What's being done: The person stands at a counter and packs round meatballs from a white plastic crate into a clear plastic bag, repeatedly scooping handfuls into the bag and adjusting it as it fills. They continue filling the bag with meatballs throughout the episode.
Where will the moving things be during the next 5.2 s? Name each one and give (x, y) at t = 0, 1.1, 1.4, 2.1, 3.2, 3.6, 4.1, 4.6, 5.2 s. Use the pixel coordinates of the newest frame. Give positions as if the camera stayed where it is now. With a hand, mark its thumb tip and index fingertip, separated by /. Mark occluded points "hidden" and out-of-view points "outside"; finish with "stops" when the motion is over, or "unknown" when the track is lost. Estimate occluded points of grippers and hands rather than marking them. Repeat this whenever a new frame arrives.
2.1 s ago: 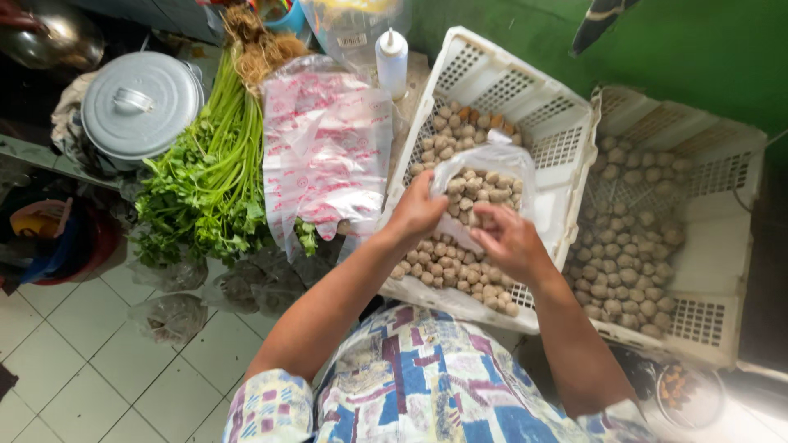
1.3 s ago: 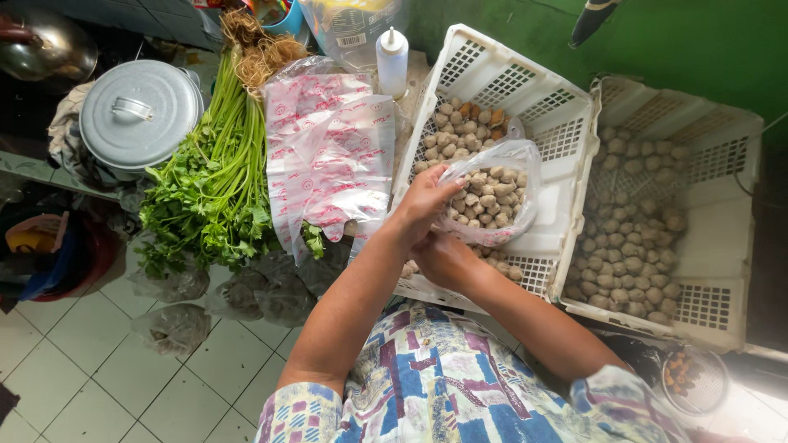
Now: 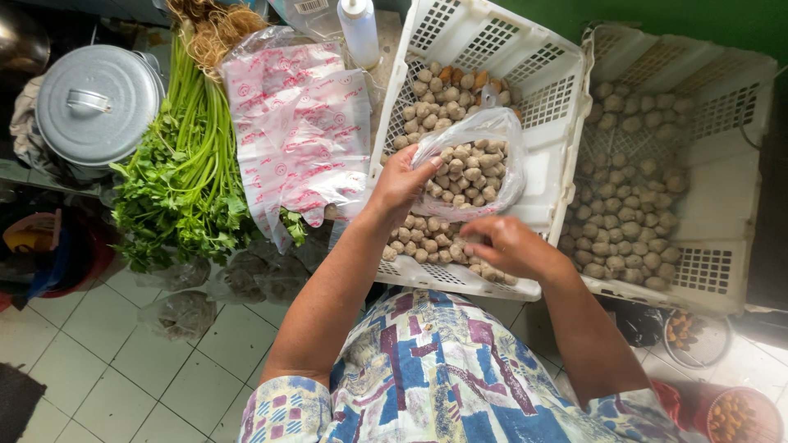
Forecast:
left hand: (438, 160)/(443, 150) (430, 153)/(443, 149) (434, 150)/(445, 146) (430, 152)/(441, 151) (434, 162)/(439, 142) (433, 161)/(443, 140) (426, 148)/(437, 140) stops
right hand: (465, 250)/(460, 232) (466, 228)/(464, 203) (454, 242)/(446, 234) (466, 225)/(466, 205) (442, 238)/(443, 237) (462, 224)/(456, 209) (432, 225)/(409, 208) (456, 260)/(442, 250) (434, 229)/(426, 220)

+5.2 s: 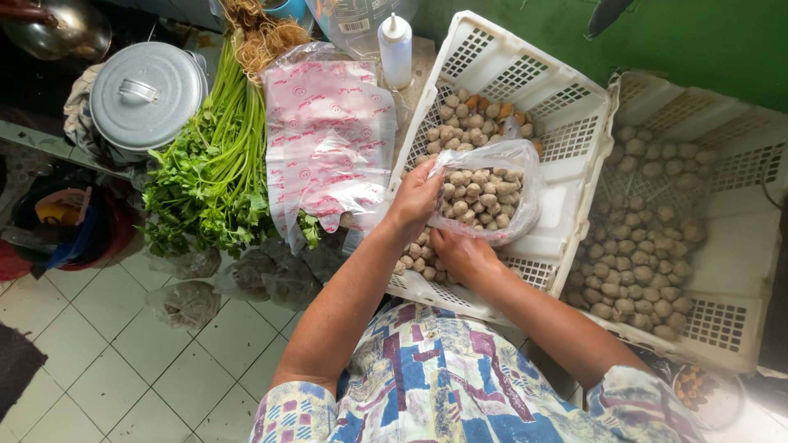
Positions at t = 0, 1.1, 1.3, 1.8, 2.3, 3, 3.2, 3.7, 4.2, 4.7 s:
right hand: (448, 250)/(441, 240) (435, 261)/(422, 241) (429, 248)/(416, 241) (465, 270)/(461, 260) (436, 258)/(428, 240) (437, 261)/(427, 240) (429, 264)/(417, 249) (479, 240)/(475, 216) (415, 238)/(413, 239) (486, 223)/(485, 201)

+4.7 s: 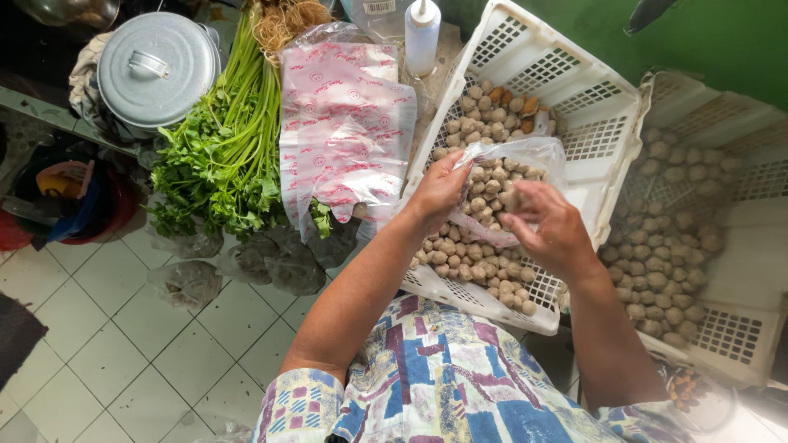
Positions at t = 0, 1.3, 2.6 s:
right hand: (505, 220)/(505, 198) (465, 255)/(459, 246) (524, 194)/(538, 172)

